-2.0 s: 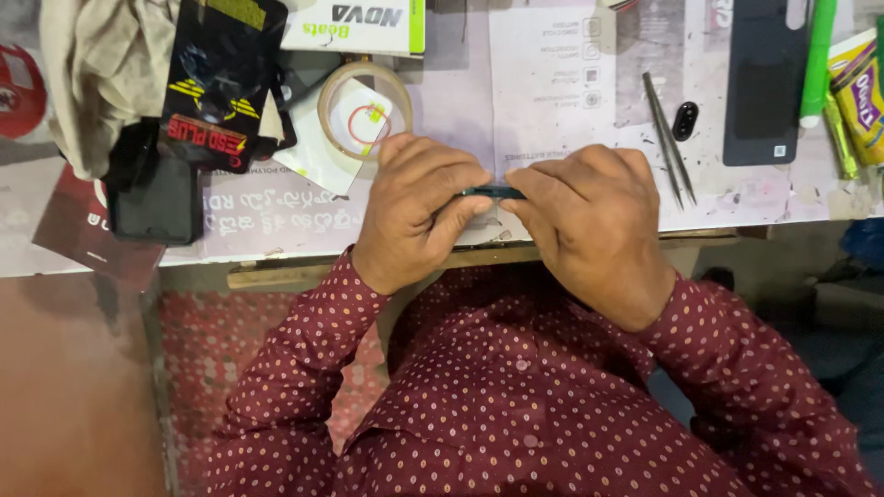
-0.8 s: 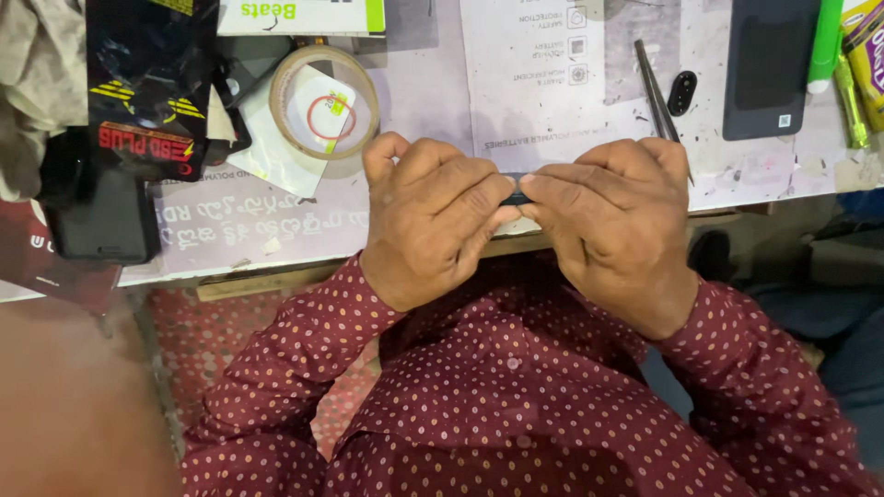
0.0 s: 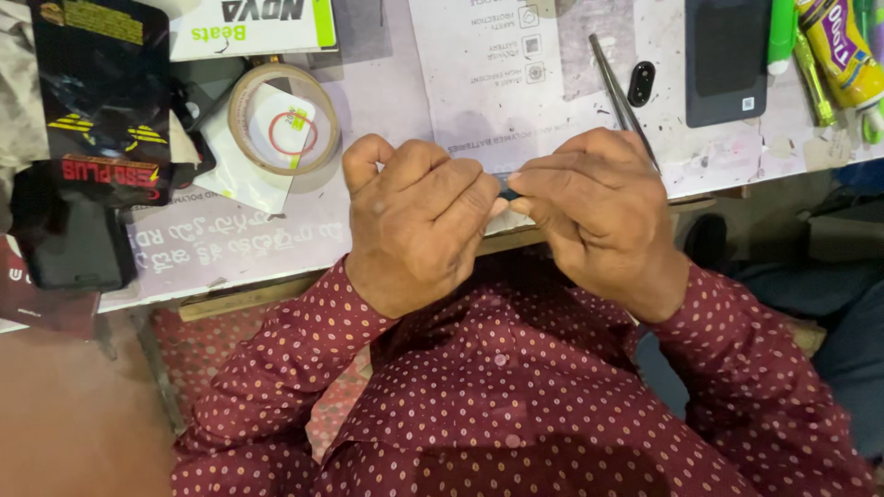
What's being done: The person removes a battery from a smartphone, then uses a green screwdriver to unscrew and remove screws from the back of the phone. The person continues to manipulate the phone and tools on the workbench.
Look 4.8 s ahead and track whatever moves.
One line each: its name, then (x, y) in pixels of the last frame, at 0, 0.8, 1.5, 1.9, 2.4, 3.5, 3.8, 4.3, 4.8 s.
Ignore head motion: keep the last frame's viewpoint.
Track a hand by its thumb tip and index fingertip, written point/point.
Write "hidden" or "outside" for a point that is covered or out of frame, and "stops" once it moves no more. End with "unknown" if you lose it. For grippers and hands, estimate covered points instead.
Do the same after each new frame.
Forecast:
dark smartphone without back cover: (504, 191) (537, 188) (539, 190) (489, 203) (512, 217) (534, 236) (566, 234) (537, 147) (538, 142)
left hand: (501, 197)/(493, 179) (529, 203)/(536, 181) (535, 203)/(532, 184) (421, 225)/(411, 200) (533, 279)/(511, 244) (528, 279)/(541, 225) (570, 281)/(618, 153) (535, 167)/(526, 56) (541, 168)/(521, 51)
right hand: (514, 199)/(517, 182) (555, 197)/(560, 179) (574, 199)/(575, 173) (575, 196)/(576, 181) (552, 185)/(524, 158) (603, 246)/(606, 232) (660, 222)/(638, 168) (574, 190)/(573, 147) (572, 206)/(577, 132)

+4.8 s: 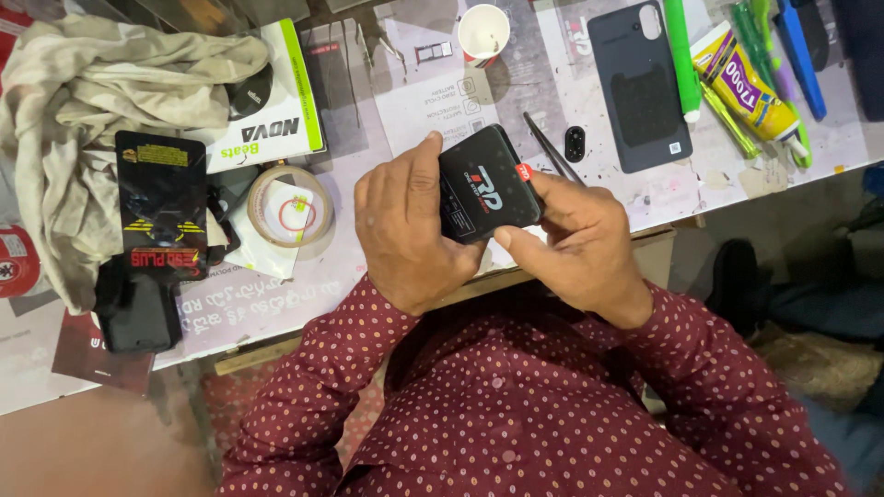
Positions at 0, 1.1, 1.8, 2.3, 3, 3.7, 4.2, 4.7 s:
dark smartphone without back cover: (467, 191) (484, 270) (466, 244) (453, 251) (472, 249) (456, 234) (472, 229) (463, 226)
left hand: (482, 210)/(433, 129) (489, 275)/(497, 193) (473, 322)/(452, 260) (467, 313)/(451, 287) (481, 284)/(480, 263) (486, 266)/(489, 244) (460, 251)/(452, 223) (445, 250)/(435, 224)
right hand: (504, 236)/(495, 179) (529, 259)/(499, 217) (530, 239)/(516, 230) (501, 286)/(502, 270) (538, 252)/(543, 248) (512, 286)/(517, 259) (533, 248)/(531, 240) (501, 242)/(503, 232)

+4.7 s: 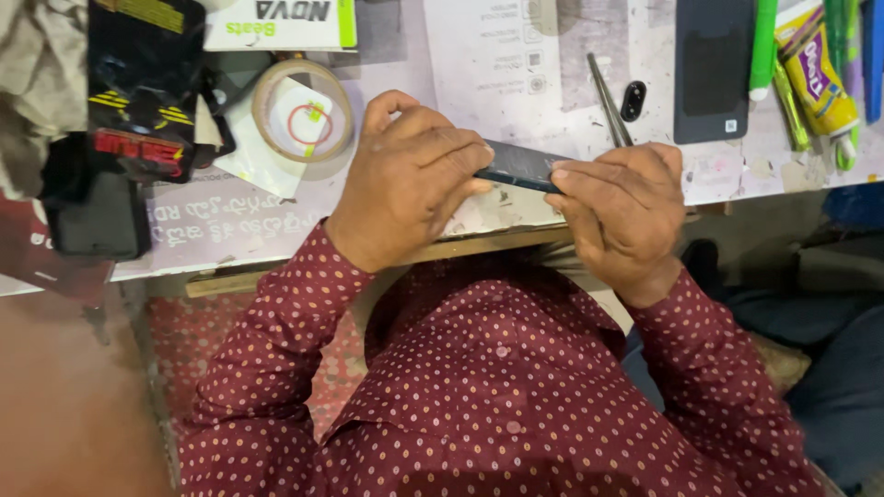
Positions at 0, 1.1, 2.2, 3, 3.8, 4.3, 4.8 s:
dark smartphone without back cover: (514, 164) (497, 156) (491, 150) (544, 146) (578, 135) (600, 141) (573, 155)
left hand: (487, 189)/(484, 156) (411, 105)/(425, 120) (457, 159)/(449, 139) (520, 156)/(521, 125) (558, 142)/(543, 126) (562, 148)/(566, 126) (560, 164)/(580, 119)
right hand: (549, 190)/(559, 179) (539, 148)/(545, 91) (509, 162)/(517, 138) (552, 158)/(565, 139) (585, 144)/(604, 129) (628, 148)/(636, 121) (570, 172)/(595, 143)

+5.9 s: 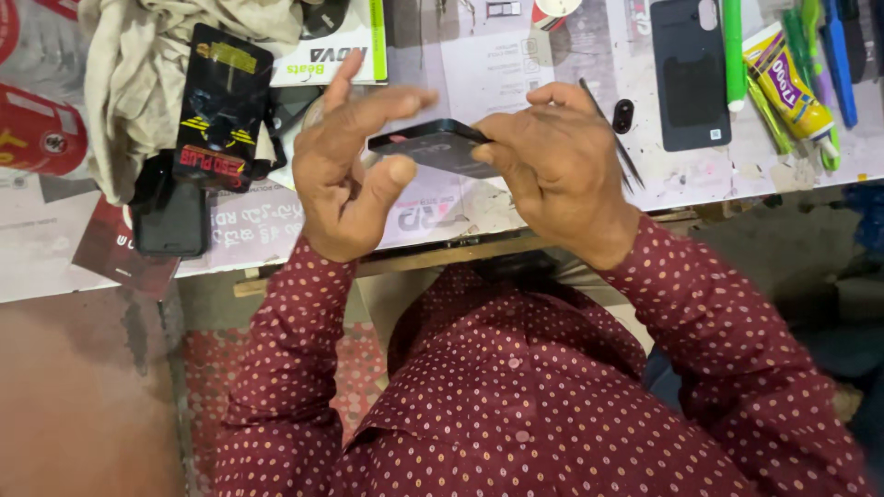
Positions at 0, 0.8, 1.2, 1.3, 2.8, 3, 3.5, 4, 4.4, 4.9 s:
dark smartphone without back cover: (445, 146) (486, 142) (494, 120) (503, 112) (480, 133) (477, 131) (477, 132) (478, 129) (470, 148) (470, 148)
metal tweezers: (613, 135) (613, 135) (613, 135) (613, 135) (686, 119) (702, 123) (704, 117) (643, 37) (631, 77) (631, 77)
left hand: (409, 160)/(410, 112) (427, 147)/(422, 134) (427, 114)/(405, 80) (427, 106)/(377, 66) (497, 182)/(453, 120) (491, 176)/(449, 109) (479, 171)/(472, 90) (480, 176)/(461, 110) (474, 130)/(461, 72) (474, 98)/(470, 99)
right hand: (483, 148)/(480, 134) (561, 146)/(562, 135) (568, 144)/(573, 126) (589, 147)/(593, 128) (692, 146)/(698, 115) (709, 155)/(709, 123) (710, 144)/(713, 122) (646, 66)/(652, 39) outside (861, 103)/(863, 95)

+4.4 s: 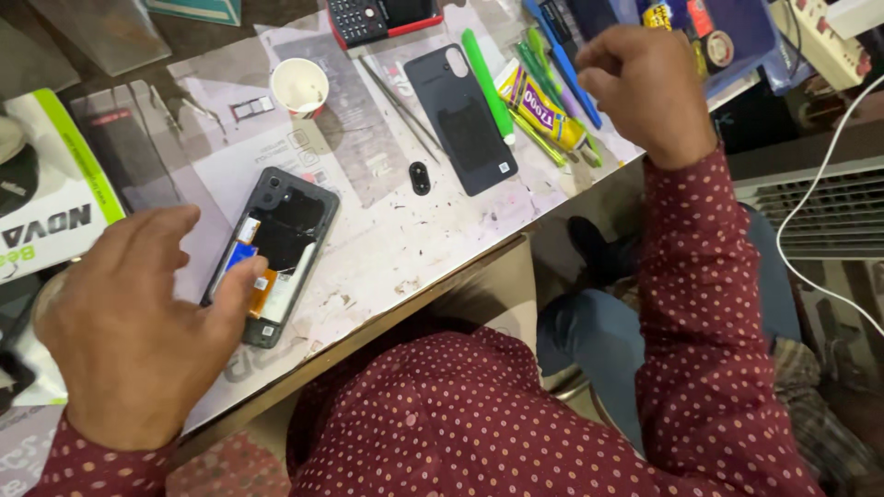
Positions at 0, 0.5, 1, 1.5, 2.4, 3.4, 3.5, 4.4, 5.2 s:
green precision screwdriver: (539, 138) (539, 138) (512, 149) (514, 182) (391, 187) (384, 204) (390, 207) (390, 206) (387, 198)
left hand: (242, 275)/(191, 227) (226, 242)/(220, 246) (234, 248)/(213, 252) (247, 263)/(222, 250) (282, 244)/(269, 240) (340, 245)/(336, 242) (337, 244)/(332, 243) stops
right hand: (579, 71)/(581, 58) (578, 104)/(577, 98) (534, 176)/(534, 154) (551, 179)/(537, 170) (420, 190)/(426, 148) (429, 198)/(446, 154) (437, 202)/(455, 157) (435, 202)/(460, 155) (428, 197)/(455, 144)

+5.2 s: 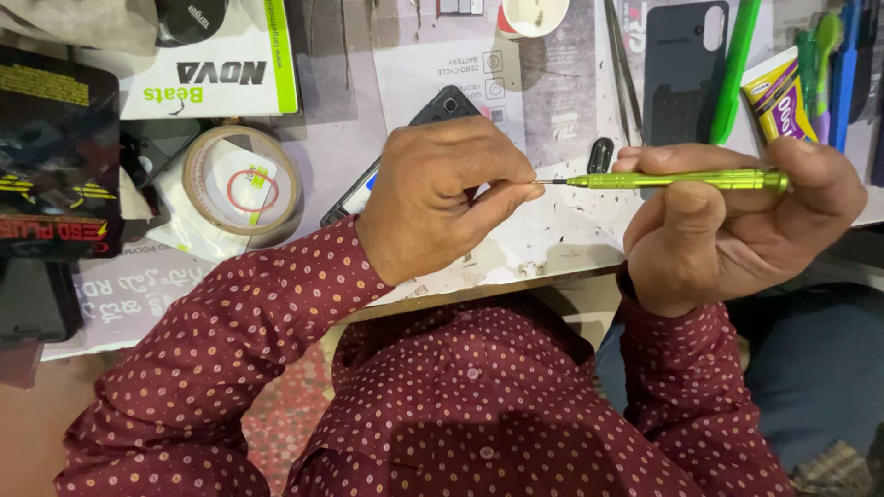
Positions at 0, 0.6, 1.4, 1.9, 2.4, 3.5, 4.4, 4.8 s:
dark smartphone without back cover: (407, 175) (407, 175) (407, 154) (405, 154) (405, 156) (405, 162) stops
green precision screwdriver: (670, 179) (657, 193) (585, 151) (572, 139) (564, 137) (538, 121) (542, 121) (533, 123)
left hand: (538, 189)/(524, 188) (534, 190)/(521, 186) (440, 206)/(436, 125) (445, 215)/(440, 135) (447, 217)/(441, 134) (440, 198)/(441, 134) stops
right hand: (694, 192)/(794, 146) (684, 201)/(785, 170) (603, 157)/(666, 135) (593, 143)/(640, 112) (585, 140)/(627, 109) (539, 117)/(545, 80) (540, 111)/(532, 70) (527, 109)/(523, 64)

